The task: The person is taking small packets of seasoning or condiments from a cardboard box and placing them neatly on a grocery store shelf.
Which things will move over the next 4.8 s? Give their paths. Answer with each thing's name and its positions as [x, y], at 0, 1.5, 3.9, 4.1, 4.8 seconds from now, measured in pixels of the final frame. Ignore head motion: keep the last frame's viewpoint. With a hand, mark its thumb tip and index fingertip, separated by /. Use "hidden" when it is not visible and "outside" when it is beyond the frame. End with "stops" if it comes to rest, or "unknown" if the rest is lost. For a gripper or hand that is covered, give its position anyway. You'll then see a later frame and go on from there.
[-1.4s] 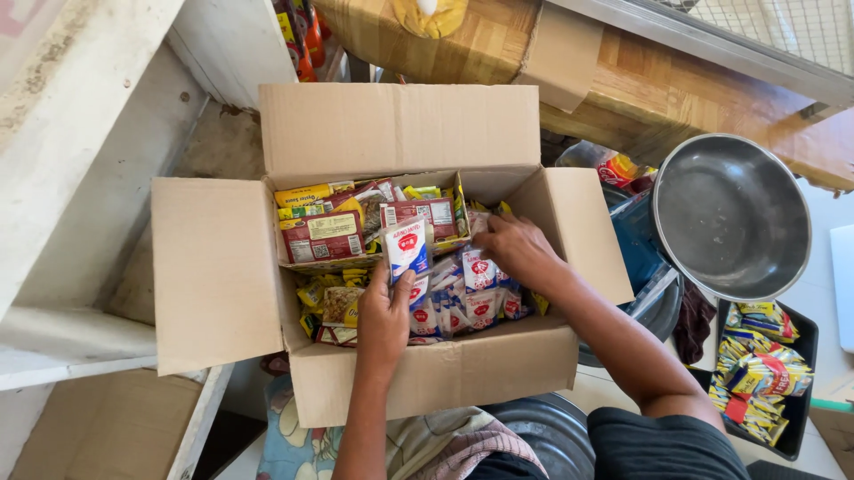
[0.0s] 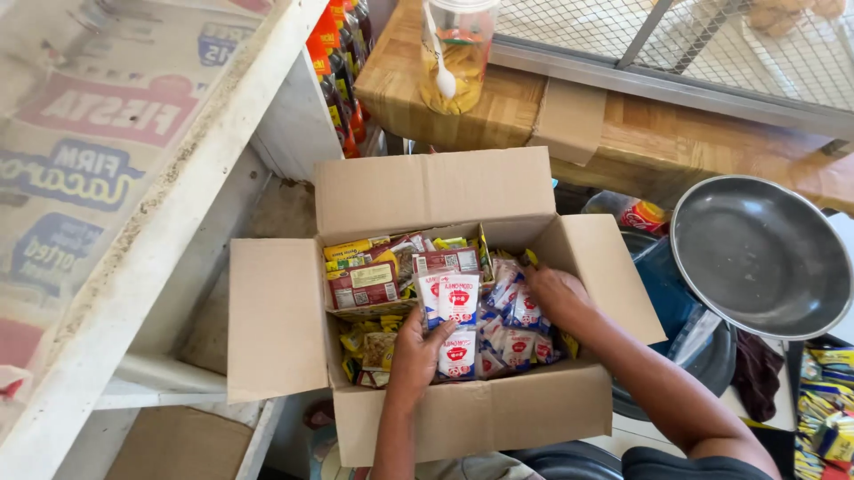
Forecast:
white and blue Ajinomoto sachet strip: [431, 304] [410, 328] hidden outside outside
white and blue Ajinomoto sachet strip: [458, 327] [447, 340] hidden outside hidden
white and blue Ajinomoto sachet strip: [524, 307] [461, 347] outside hidden hidden
left hand: [453, 323]/[448, 305] [425, 343]/[421, 316] unknown
right hand: [538, 286]/[531, 275] [460, 287]/[464, 274] outside outside unknown

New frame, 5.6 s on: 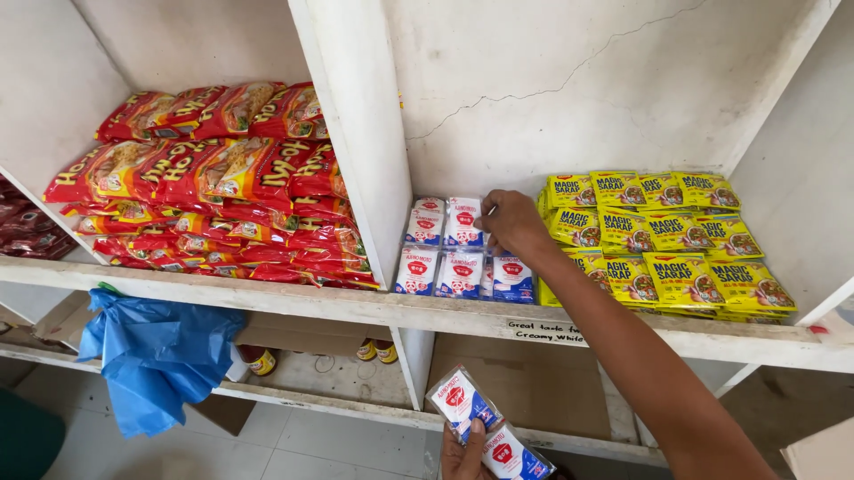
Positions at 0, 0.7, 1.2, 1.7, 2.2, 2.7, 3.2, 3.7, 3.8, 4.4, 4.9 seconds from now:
white and blue Ajinomoto sachet strip: [487, 431] [481, 396] [535, 225] [545, 239] [547, 232] [549, 246] [549, 246] [549, 246] [549, 246] hidden hidden
white and blue Ajinomoto sachet strip: [462, 249] [488, 239] [488, 239] [488, 239] [488, 239] [488, 239] [488, 239] [488, 239] [488, 239] hidden hidden
left hand: [475, 422]/[465, 402] [451, 390]/[441, 361] [483, 221]/[476, 212] [503, 234]/[490, 215] [531, 255]/[534, 230] [495, 228]/[495, 205] [487, 242]/[476, 223] [536, 265]/[525, 232] [561, 291]/[560, 254] outside outside
right hand: [476, 221]/[482, 216] [493, 239]/[493, 229] [577, 299]/[580, 292] [572, 302]/[574, 296] [572, 304]/[575, 296] [578, 304]/[582, 298] [579, 306]/[584, 299] [594, 312]/[597, 305] [617, 335]/[620, 329] outside outside

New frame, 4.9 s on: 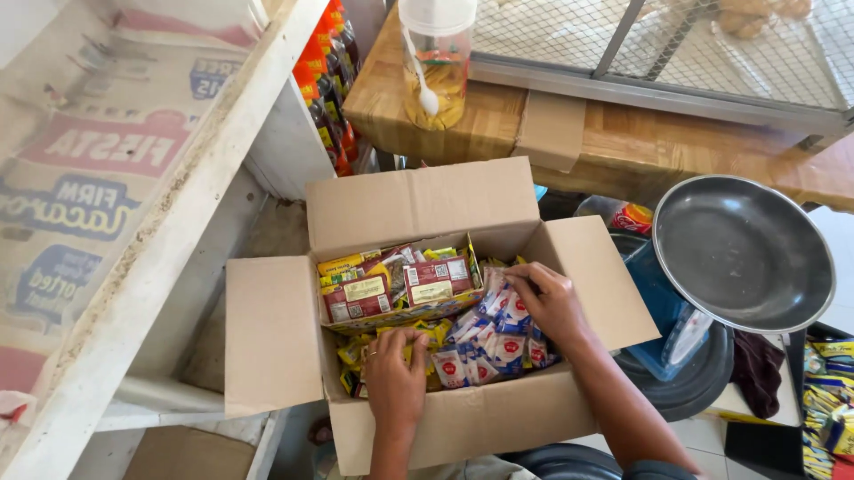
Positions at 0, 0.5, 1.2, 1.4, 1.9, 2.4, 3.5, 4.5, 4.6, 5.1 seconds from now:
white and blue Ajinomoto sachet strip: hidden hidden hidden [514, 323] [462, 334] [417, 335] [401, 334] [372, 336] [373, 335] [386, 335]
white and blue Ajinomoto sachet strip: hidden hidden hidden hidden hidden hidden [438, 363] [428, 344] [433, 345] [406, 344]
left hand: [425, 338]/[416, 340] [416, 343]/[399, 321] [416, 337]/[410, 325] [417, 338]/[412, 326] [444, 346]/[429, 325] [412, 339]/[403, 322] [409, 349]/[406, 339] [363, 339]/[361, 329] [364, 338]/[363, 326] [407, 344]/[396, 320]
right hand: [511, 280]/[509, 273] [522, 279]/[523, 273] [530, 314]/[525, 312] [533, 335]/[535, 336] [488, 340]/[480, 330] [447, 357]/[440, 331] [423, 330]/[415, 312] [443, 333]/[439, 326] [447, 331]/[444, 324] [419, 304]/[417, 297]

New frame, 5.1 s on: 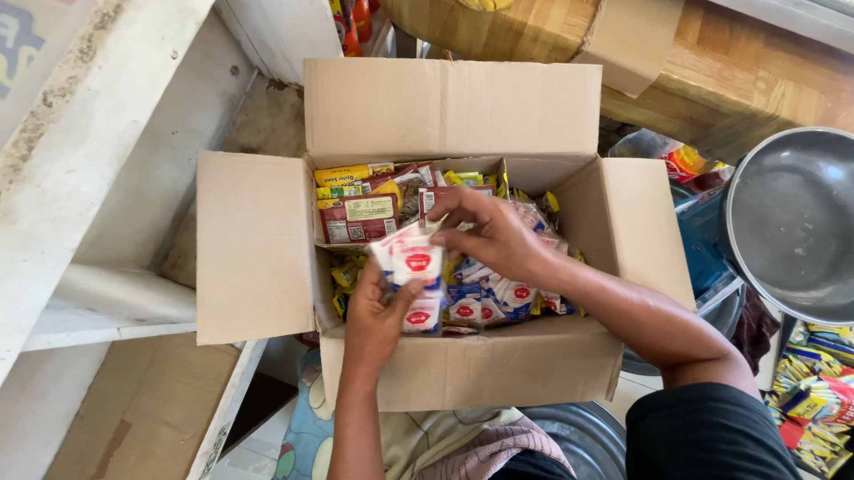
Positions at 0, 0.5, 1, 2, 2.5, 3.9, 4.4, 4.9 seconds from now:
white and blue Ajinomoto sachet strip: [394, 267] [378, 273] [370, 270] [376, 272] [337, 280] hidden hidden outside
white and blue Ajinomoto sachet strip: [419, 283] [386, 266] [367, 266] [377, 272] [336, 287] hidden hidden outside
white and blue Ajinomoto sachet strip: hidden [460, 315] [458, 270] [414, 312] [398, 310] hidden outside outside
left hand: [418, 281]/[407, 251] [382, 268]/[363, 246] [371, 269]/[374, 250] [389, 273]/[389, 263] [332, 289]/[327, 273] unknown
right hand: [440, 238]/[438, 228] [464, 296]/[458, 293] [474, 260]/[470, 249] [438, 358]/[432, 333] [437, 337]/[433, 321] unknown

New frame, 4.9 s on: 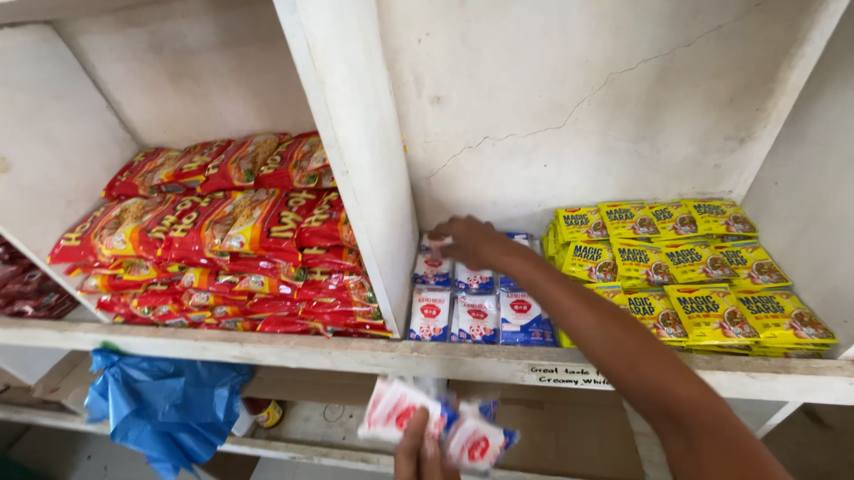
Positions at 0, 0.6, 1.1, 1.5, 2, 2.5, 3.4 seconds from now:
white and blue Ajinomoto sachet strip: [434, 425] [449, 275] [396, 310] [390, 304] [420, 295] [481, 242] [527, 258]
white and blue Ajinomoto sachet strip: [439, 428] [489, 272] [486, 216] [479, 242] [485, 261] [504, 265] [504, 265]
left hand: [427, 430]/[420, 405] [464, 283]/[456, 276] [393, 315]/[368, 304] [386, 313]/[356, 300] [414, 304]/[392, 288] [463, 293]/[432, 282] [501, 299]/[500, 283]
right hand: [432, 261]/[431, 246] [491, 233]/[497, 232] [499, 173]/[503, 177] [487, 206]/[493, 201] [463, 249]/[459, 242] [486, 217]/[489, 219] [537, 225]/[535, 210]

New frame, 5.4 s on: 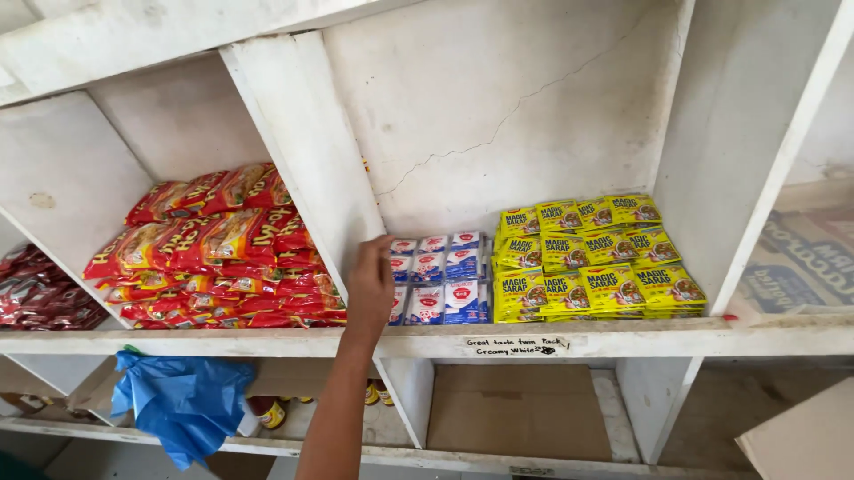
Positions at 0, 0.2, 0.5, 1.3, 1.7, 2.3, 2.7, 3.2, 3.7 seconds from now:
left hand: [375, 255]/[381, 240] [392, 277]/[400, 256] [378, 289]/[385, 279] [371, 309]/[372, 308] [370, 329]/[373, 326] [380, 287]/[379, 280] [377, 284]/[380, 280] [409, 260]/[404, 253] [460, 277]/[455, 262]

